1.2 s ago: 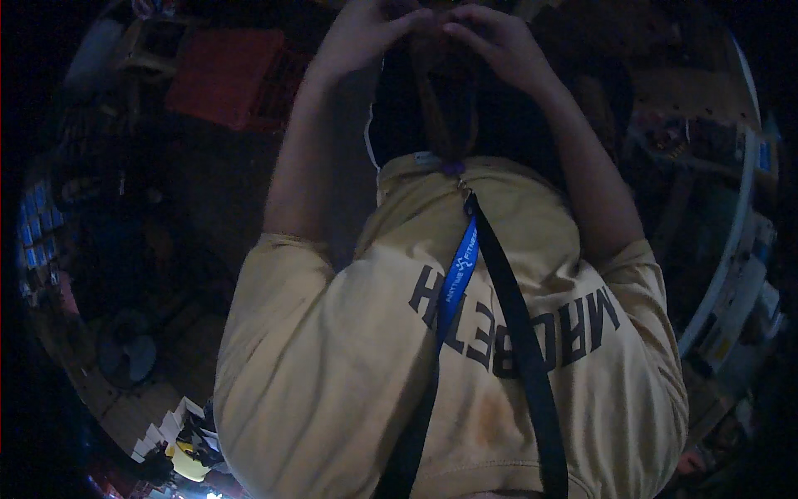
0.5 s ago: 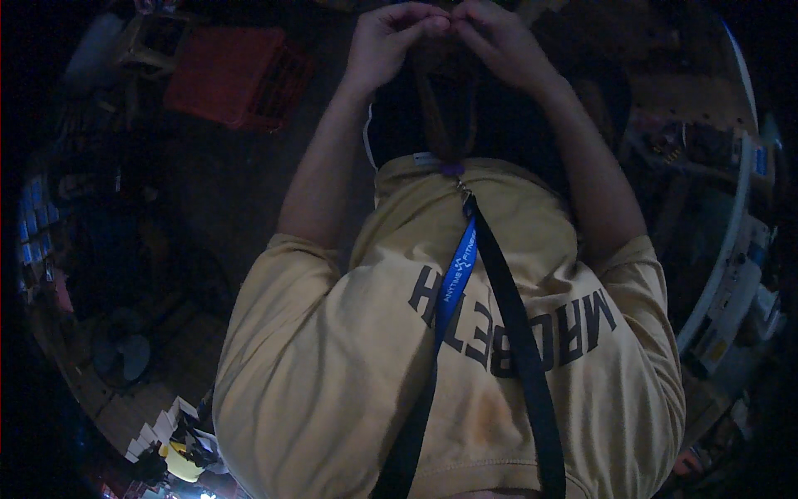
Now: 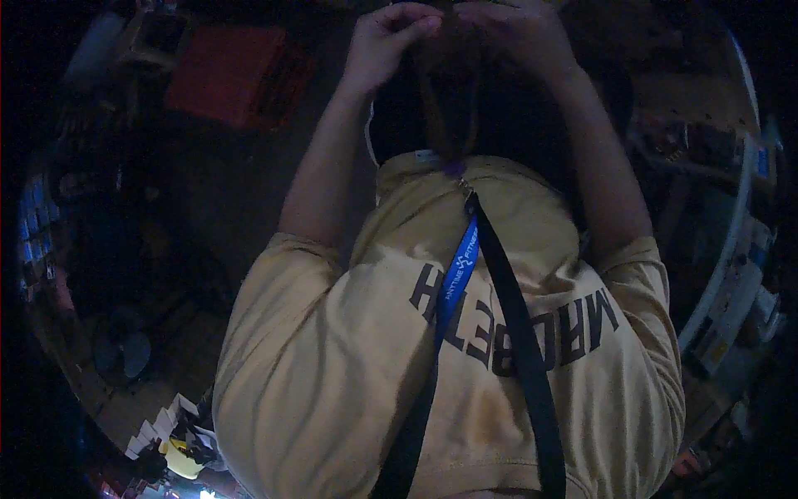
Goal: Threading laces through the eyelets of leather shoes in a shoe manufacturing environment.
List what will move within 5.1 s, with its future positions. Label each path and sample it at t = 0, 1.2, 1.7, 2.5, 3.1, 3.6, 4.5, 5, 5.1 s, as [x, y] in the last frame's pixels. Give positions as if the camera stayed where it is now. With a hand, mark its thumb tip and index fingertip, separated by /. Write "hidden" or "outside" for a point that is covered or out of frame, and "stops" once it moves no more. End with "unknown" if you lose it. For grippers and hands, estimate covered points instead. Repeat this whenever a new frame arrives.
brown leather shoe: [449, 75] [453, 83] [448, 85] [451, 86] [455, 88] [457, 89] [454, 90] [460, 92] [461, 93]
thin brown shoelace: [448, 17] [456, 30] [450, 31] [457, 39] [463, 41] [459, 41] [451, 54] [463, 51] [466, 51]
left hand: [432, 18]/[434, 18] [446, 24]/[443, 21] [443, 21]/[440, 22] [452, 28]/[448, 21] [454, 29]/[451, 22] [449, 30]/[447, 23] [454, 34]/[450, 23] [448, 36]/[436, 19] [447, 39]/[434, 26]
right hand: [474, 21]/[466, 15] [468, 29]/[460, 24] [460, 36]/[457, 26] [456, 36]/[465, 25] [473, 41]/[469, 37] [478, 43]/[472, 31] [461, 52]/[462, 45] [471, 56]/[470, 48] [472, 56]/[471, 48]

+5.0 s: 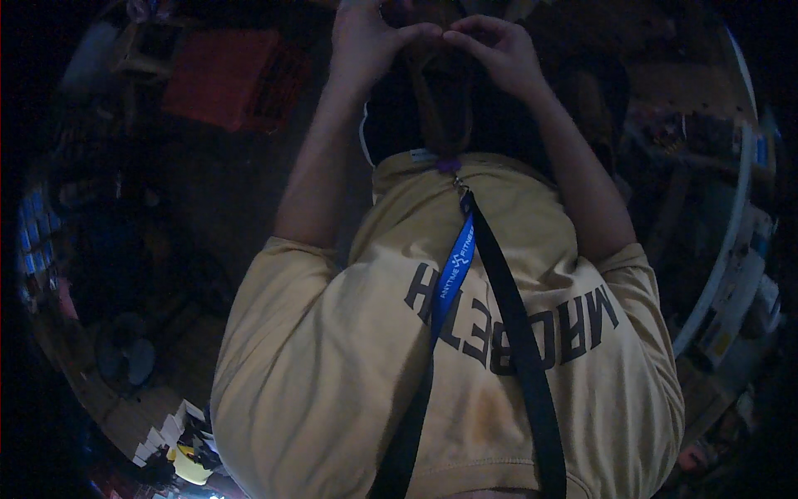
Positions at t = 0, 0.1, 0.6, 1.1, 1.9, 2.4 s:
left hand: [425, 20]/[413, 6] [425, 24]/[412, 13] [441, 33]/[436, 29] [435, 30]/[438, 26] [444, 26]/[431, 2] [445, 31]/[431, 12]

